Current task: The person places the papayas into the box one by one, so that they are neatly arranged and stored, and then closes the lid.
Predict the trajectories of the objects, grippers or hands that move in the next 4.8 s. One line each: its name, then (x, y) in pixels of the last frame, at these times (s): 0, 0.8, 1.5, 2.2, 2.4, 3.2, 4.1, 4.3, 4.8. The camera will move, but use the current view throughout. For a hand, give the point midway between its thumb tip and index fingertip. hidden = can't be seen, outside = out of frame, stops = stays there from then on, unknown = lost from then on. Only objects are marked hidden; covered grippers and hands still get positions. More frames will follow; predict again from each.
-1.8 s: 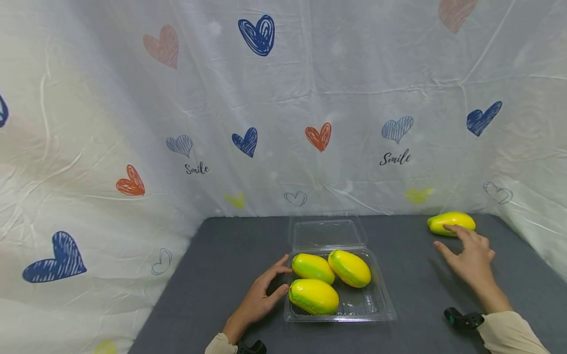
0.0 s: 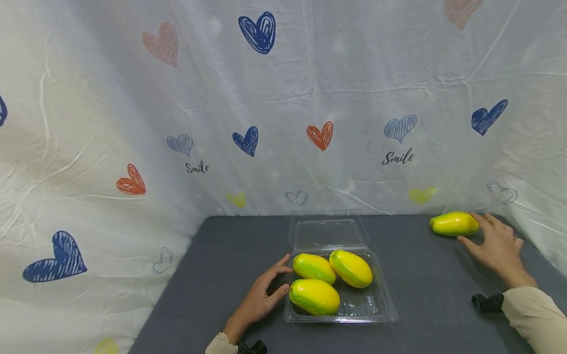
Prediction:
yellow-green papaya: (455, 224) (455, 224) (454, 228) (456, 232) (456, 231) (449, 233) (422, 234) (420, 234) (416, 234)
right hand: (463, 223) (459, 224) (461, 228) (457, 231) (457, 231) (449, 232) (424, 235) (422, 235) (418, 235)

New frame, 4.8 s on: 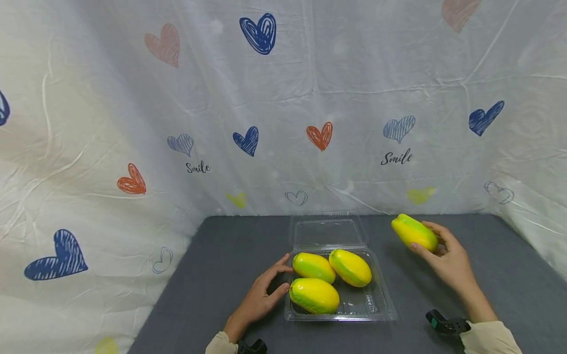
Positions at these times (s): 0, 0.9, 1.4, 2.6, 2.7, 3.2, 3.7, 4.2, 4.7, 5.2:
yellow-green papaya: (415, 233) (408, 233) (401, 234) (387, 241) (386, 242) (380, 248) (367, 265) (357, 285) (355, 289) (356, 292)
right hand: (417, 234) (409, 235) (402, 236) (389, 243) (388, 243) (383, 249) (368, 265) (355, 285) (356, 291) (357, 294)

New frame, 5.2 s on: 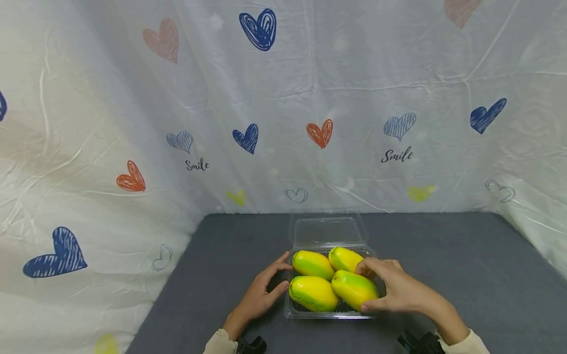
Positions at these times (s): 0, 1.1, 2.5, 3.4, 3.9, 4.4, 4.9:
right hand: (356, 292) (367, 254) (361, 231) (362, 227) (363, 224) (366, 226) (368, 229)

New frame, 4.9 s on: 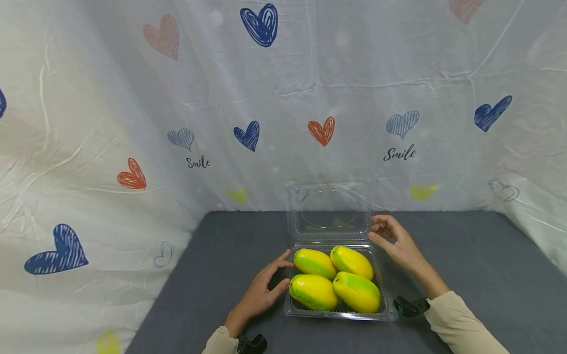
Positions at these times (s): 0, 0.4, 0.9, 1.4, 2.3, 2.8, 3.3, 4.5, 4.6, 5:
clear plastic box with hinged lid: (337, 265) (337, 266) (337, 269) (338, 273) stops
right hand: (369, 227) (371, 232) (375, 239) (382, 245) (377, 260) (376, 262) (378, 262) (383, 279) stops

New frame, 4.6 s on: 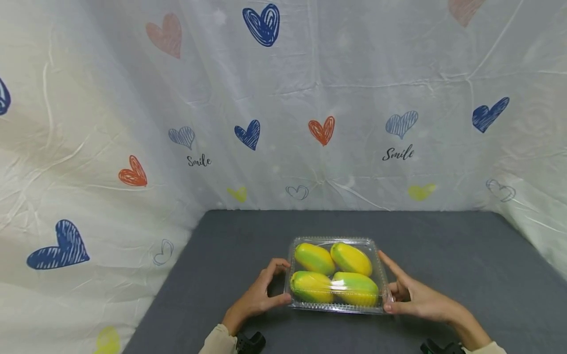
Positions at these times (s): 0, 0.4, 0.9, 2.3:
right hand: (382, 277) (382, 275) (382, 273) (384, 298)

